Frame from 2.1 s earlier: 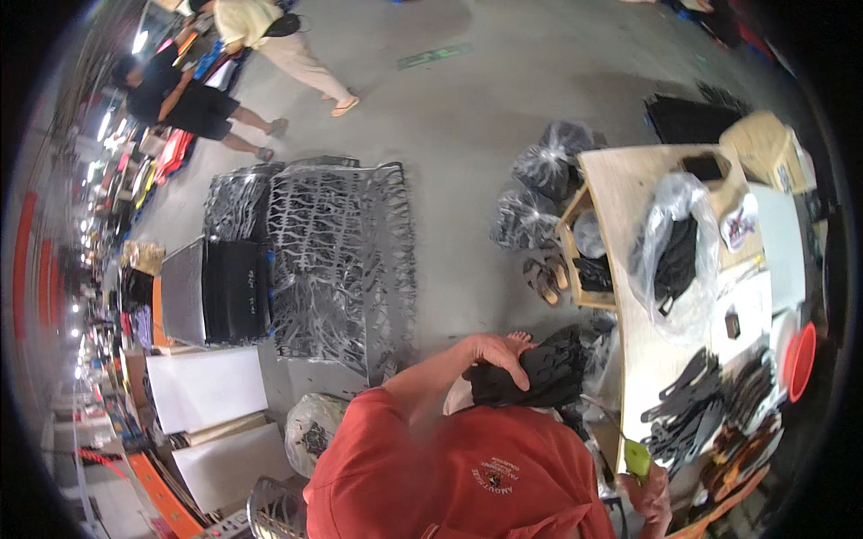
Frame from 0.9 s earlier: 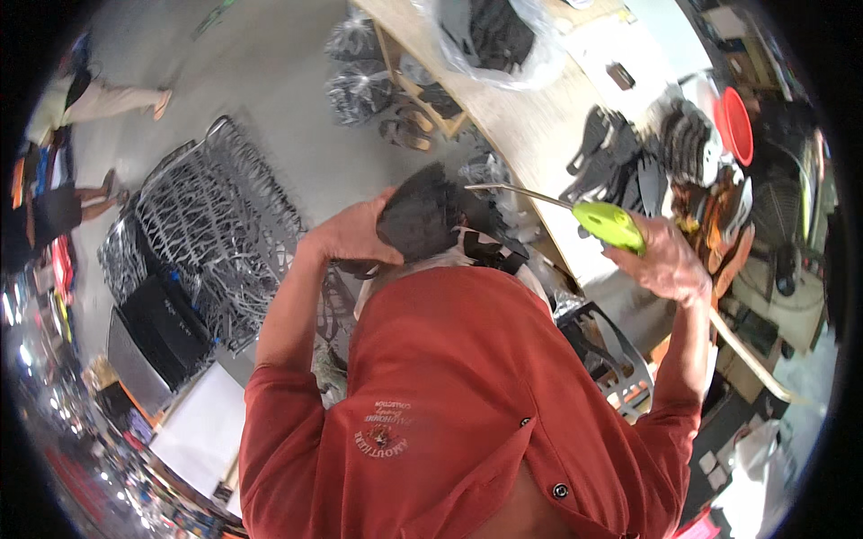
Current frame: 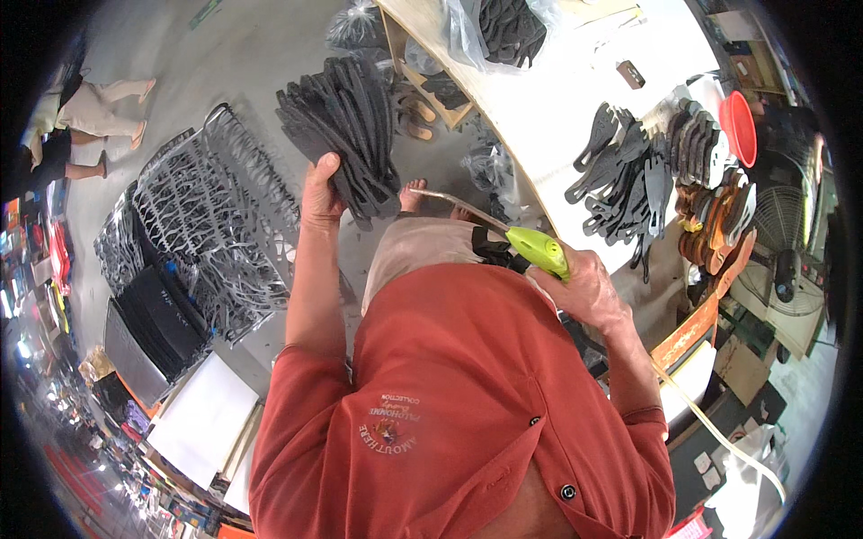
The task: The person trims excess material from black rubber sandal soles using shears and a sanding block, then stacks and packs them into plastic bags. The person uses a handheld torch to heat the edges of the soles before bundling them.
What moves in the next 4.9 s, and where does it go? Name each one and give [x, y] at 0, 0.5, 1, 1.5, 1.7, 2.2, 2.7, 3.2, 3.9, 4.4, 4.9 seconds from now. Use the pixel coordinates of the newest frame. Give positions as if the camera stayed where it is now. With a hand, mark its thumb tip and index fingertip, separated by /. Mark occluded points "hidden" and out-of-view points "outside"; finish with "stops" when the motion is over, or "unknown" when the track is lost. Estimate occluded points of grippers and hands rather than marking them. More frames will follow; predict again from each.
stack of black rubber sandal pieces: [344, 135] [401, 182] [418, 212] [389, 188] [375, 174] [359, 134] [401, 157] [440, 210] [432, 199] [442, 152] [554, 125]
green torch gun with metal nozzle: [537, 249] [635, 203] [598, 193] [594, 219] [588, 231] [553, 255] [606, 233] [606, 210] [605, 238] [603, 311] [603, 311]
left hand: [329, 157]/[342, 132] [378, 236]/[374, 173] [396, 254]/[395, 193] [366, 227]/[372, 182] [353, 209]/[364, 171] [331, 166]/[374, 128] [378, 208]/[385, 155] [423, 241]/[421, 180] [417, 229]/[431, 177] [415, 196]/[425, 144] [546, 143]/[532, 112]
right hand: [537, 272]/[542, 250] [623, 239]/[612, 203] [605, 223]/[603, 210] [596, 248]/[592, 230] [586, 261]/[574, 235] [548, 273]/[548, 250] [595, 261]/[589, 231] [612, 245]/[597, 211] [605, 272]/[604, 257] [552, 266]/[573, 229] [519, 185]/[545, 139]

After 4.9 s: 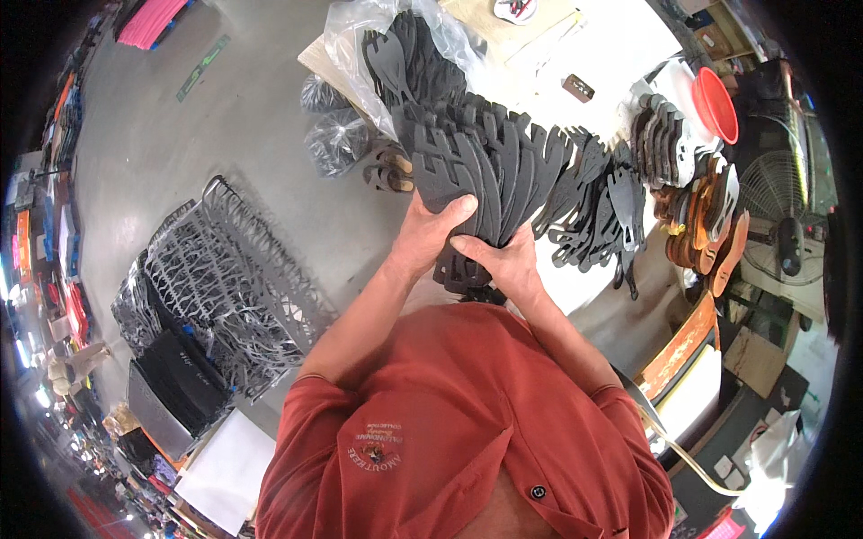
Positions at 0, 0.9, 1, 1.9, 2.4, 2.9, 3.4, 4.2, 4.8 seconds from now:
stack of black rubber sandal pieces: [483, 175] [453, 88] [457, 85] [449, 57] [440, 52] [419, 56] [415, 54] [422, 65] [422, 65]
clear plastic bag with black pieces: [402, 61] [404, 4] [404, 3] outside outside outside [389, 57] [404, 54] [404, 54]
loose bunch of black rubber sandal pieces: [596, 202] [596, 202] [596, 202] [596, 202] [596, 202] [596, 202] [596, 202] [584, 196] [583, 191]
left hand: [471, 198]/[461, 166] [396, 46]/[398, 39] [402, 44]/[405, 37] [397, 18]/[408, 24] [415, 18]/[423, 5] outside [341, 107]/[351, 106] [561, 198]/[535, 172] [569, 194]/[556, 185]
right hand: [456, 243]/[480, 189] [439, 125]/[482, 85] [439, 122]/[482, 83] [416, 70]/[464, 51] [411, 82]/[453, 33] [406, 72]/[462, 65] [440, 106]/[454, 87] [596, 208]/[627, 226] [580, 207]/[602, 219]

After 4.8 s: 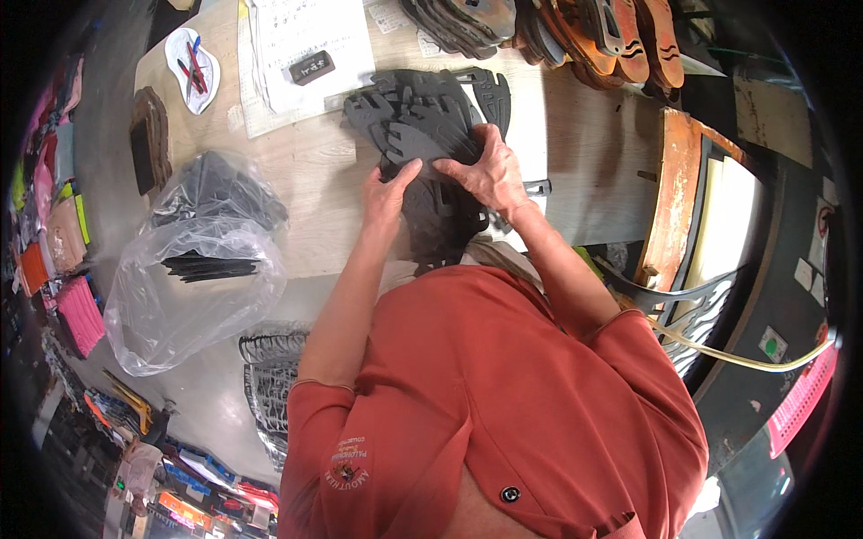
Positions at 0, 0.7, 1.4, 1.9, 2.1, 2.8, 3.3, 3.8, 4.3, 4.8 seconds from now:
loose bunch of black rubber sandal pieces: [425, 148] [382, 159] [362, 147] [358, 155] [369, 148] [333, 163] [381, 135] [355, 153] [334, 148] [330, 143]
left hand: [418, 162]/[406, 155] [363, 168]/[355, 157] [342, 170]/[354, 153] [361, 175]/[356, 157] [369, 181]/[363, 160] [325, 185]/[317, 158] [366, 147]/[363, 119] [329, 157]/[335, 132] [305, 154]/[308, 133] [296, 164]/[296, 142]
right hand: [438, 165]/[479, 132] [486, 144]/[499, 133] [395, 171]/[411, 146] [396, 122]/[404, 98] [372, 88]/[384, 62] [432, 70]/[440, 58] [430, 94]/[414, 91] [410, 100]/[406, 91] [435, 175]/[433, 173] [522, 115]/[512, 117]

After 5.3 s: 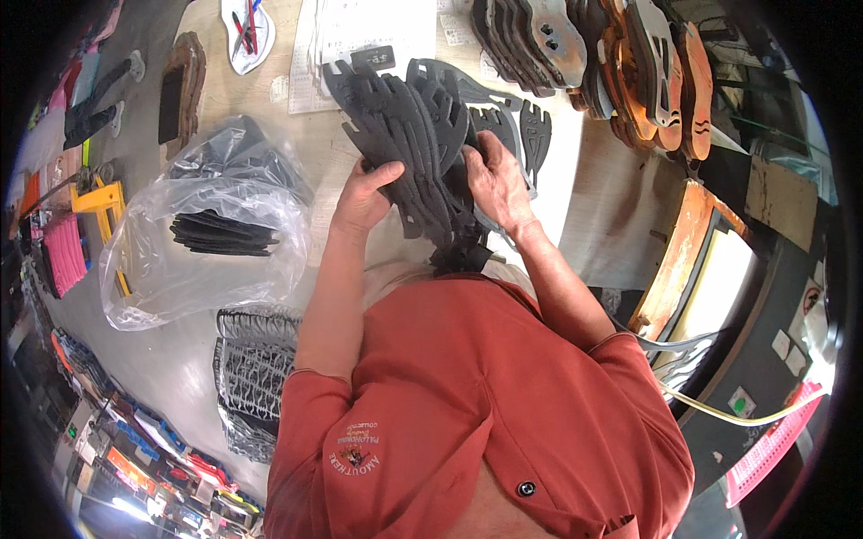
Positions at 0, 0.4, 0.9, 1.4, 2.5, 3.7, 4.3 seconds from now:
loose bunch of black rubber sandal pieces: [411, 148] [412, 150] [444, 178] [434, 178] [409, 165] [419, 149] [406, 162]
left hand: [395, 165]/[402, 137] [387, 162]/[403, 132] [410, 191]/[425, 155] [402, 178]/[412, 148] [398, 160]/[387, 132] [415, 152]/[397, 124] [409, 145]/[393, 124]
right hand: [467, 151]/[470, 145] [473, 121]/[472, 117] [438, 54]/[409, 73] [507, 105]/[484, 93] [442, 189]/[452, 179] [477, 115]/[485, 98] [462, 100]/[472, 74]

